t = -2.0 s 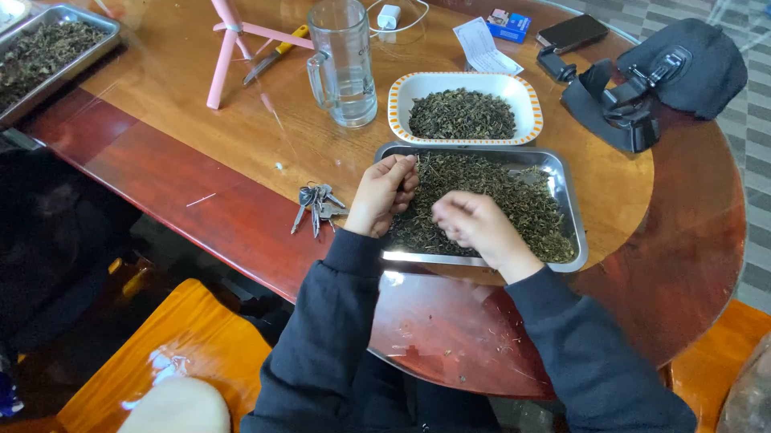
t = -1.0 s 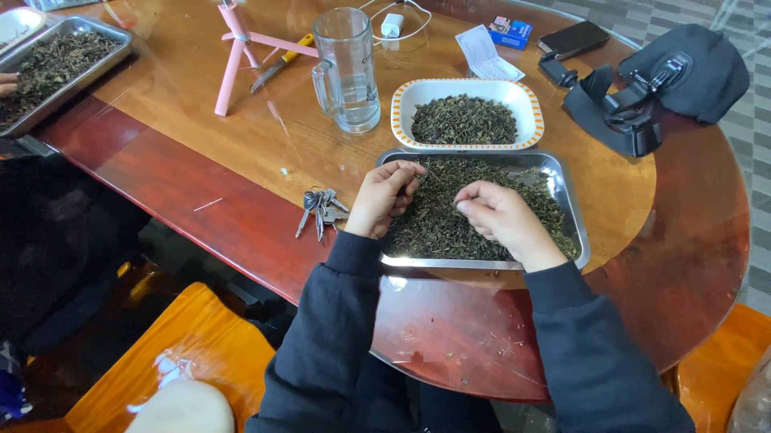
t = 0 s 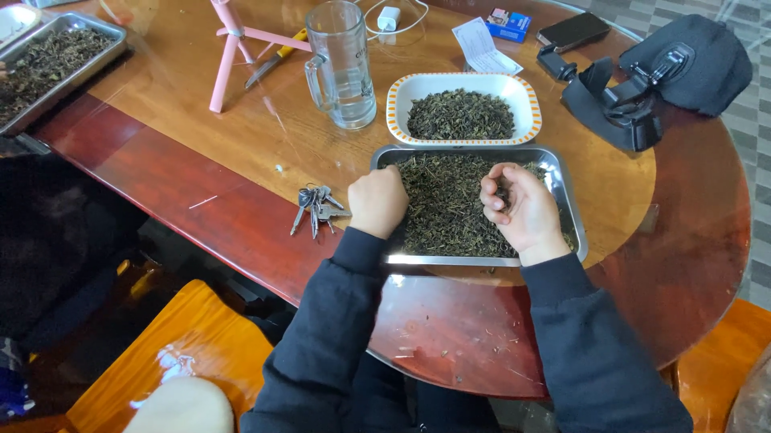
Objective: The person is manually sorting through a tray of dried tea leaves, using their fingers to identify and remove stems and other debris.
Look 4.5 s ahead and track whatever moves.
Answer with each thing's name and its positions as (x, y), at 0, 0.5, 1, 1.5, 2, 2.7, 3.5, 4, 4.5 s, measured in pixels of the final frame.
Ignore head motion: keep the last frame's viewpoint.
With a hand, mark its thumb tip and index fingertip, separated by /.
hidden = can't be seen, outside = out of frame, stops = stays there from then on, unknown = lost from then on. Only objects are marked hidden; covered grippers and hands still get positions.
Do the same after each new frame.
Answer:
left hand: (391, 179)/(390, 183) (403, 172)/(421, 163) (436, 218)/(442, 208) (421, 166)/(429, 171) (387, 162)/(400, 165) (425, 194)/(416, 200) (417, 185)/(412, 186) (412, 170)/(420, 178) (426, 177)/(428, 182)
right hand: (506, 172)/(492, 172) (506, 163)/(491, 173) (489, 176)/(477, 184) (480, 183)/(468, 189) (450, 217)/(448, 214) (482, 189)/(477, 185) (440, 232)/(435, 224) (480, 183)/(470, 189) (485, 183)/(484, 185)

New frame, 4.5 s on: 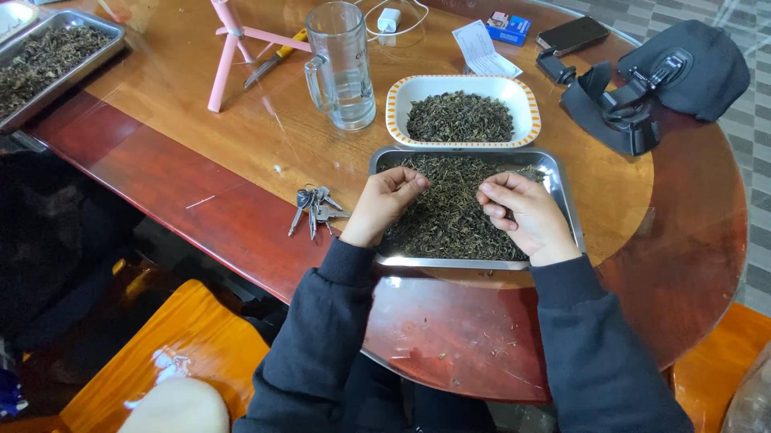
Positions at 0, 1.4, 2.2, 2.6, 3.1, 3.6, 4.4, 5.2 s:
left hand: (425, 178)/(427, 183) (421, 171)/(423, 182) (438, 225)/(440, 221) (438, 198)/(437, 199) (395, 163)/(398, 170) (390, 163)/(394, 174) (382, 115)/(386, 125) (432, 106)/(456, 78)
right hand: (484, 184)/(484, 186) (473, 213)/(467, 211) (507, 170)/(496, 180) (498, 171)/(493, 191) (457, 215)/(452, 221) (501, 113)/(496, 120) (604, 173)/(598, 167) (592, 178)/(579, 173)

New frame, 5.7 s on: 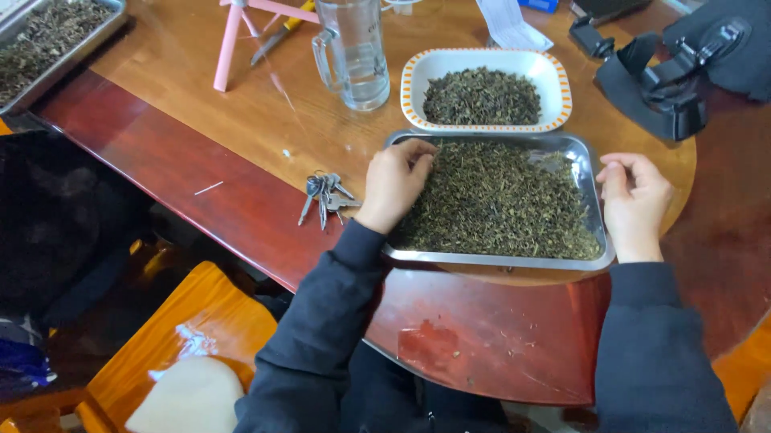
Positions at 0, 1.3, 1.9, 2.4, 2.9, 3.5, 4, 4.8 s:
left hand: (426, 158)/(435, 154) (432, 171)/(449, 174) (430, 177)/(441, 180) (425, 178)/(435, 177) (452, 206)/(445, 199) (435, 185)/(439, 180) (442, 201)/(440, 196) (469, 211)/(466, 204)
right hand: (615, 167)/(602, 164) (483, 221)/(477, 198) (488, 232)/(487, 230) (492, 221)/(488, 217) (546, 188)/(543, 176) (496, 216)/(493, 212) (521, 193)/(521, 188) (543, 182)/(538, 178)

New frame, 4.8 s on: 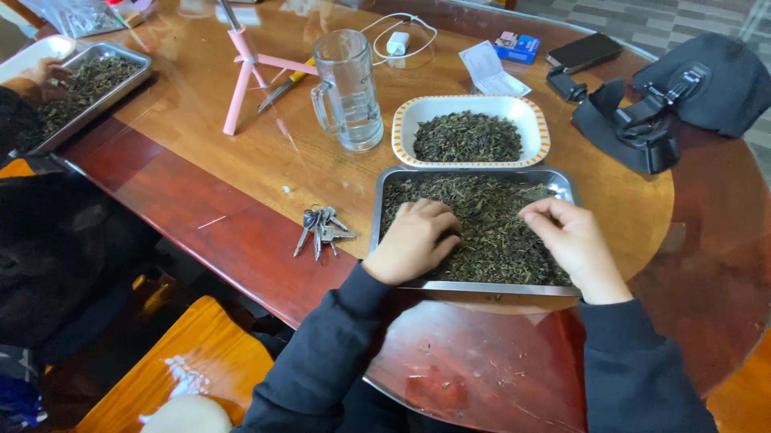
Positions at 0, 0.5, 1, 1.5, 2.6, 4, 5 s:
metal tray of dried tea leaves: (478, 230) (480, 229) (480, 245) stops
left hand: (458, 240)/(455, 234) (492, 301)/(467, 283) (501, 317)/(471, 299) (493, 283)/(475, 285) (427, 211)/(437, 207) (437, 212)/(447, 202) (429, 197)/(435, 189)
right hand: (527, 212)/(521, 208) (526, 212)/(522, 208) (479, 201)/(481, 201) (511, 210)/(508, 206) (508, 205)/(505, 201) (464, 227)/(459, 223) (455, 231)/(448, 227)

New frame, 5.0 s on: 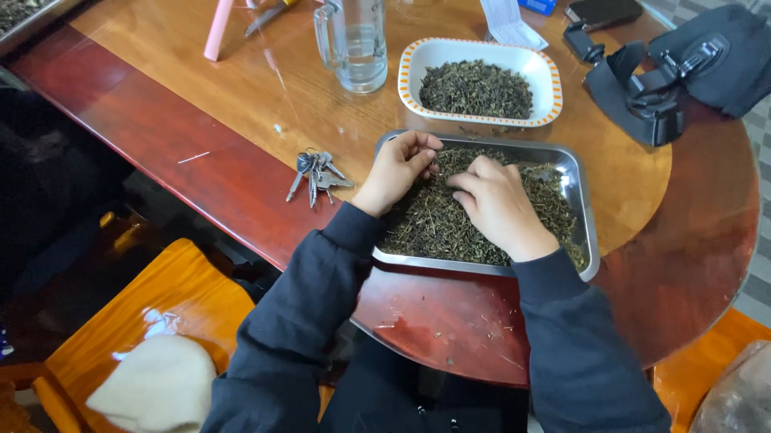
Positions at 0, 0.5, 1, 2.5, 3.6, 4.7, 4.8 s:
left hand: (433, 153)/(440, 145) (410, 140)/(424, 140) (428, 190)/(424, 183) (452, 181)/(448, 181) (449, 154)/(455, 149) (444, 148)/(447, 150) (446, 149)/(447, 150)
right hand: (459, 190)/(451, 185) (499, 172)/(500, 164) (535, 150)/(535, 143) (529, 158)/(524, 150) (492, 181)/(494, 180) (534, 151)/(533, 143) (551, 148)/(551, 144)

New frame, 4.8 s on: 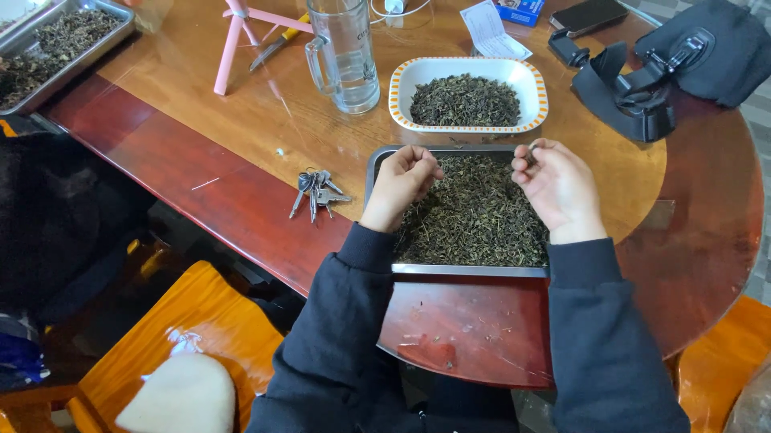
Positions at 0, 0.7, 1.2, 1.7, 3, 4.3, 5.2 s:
left hand: (432, 160)/(434, 161) (436, 165)/(438, 166) (430, 160)/(431, 162) (430, 160)/(431, 162) (444, 171)/(441, 167) (463, 176)/(470, 179) (451, 187)/(465, 184)
right hand: (534, 152)/(532, 148) (483, 191)/(468, 189) (479, 189)/(475, 191) (497, 187)/(498, 193) (538, 168)/(528, 153) (507, 189)/(505, 186) (552, 153)/(541, 163)

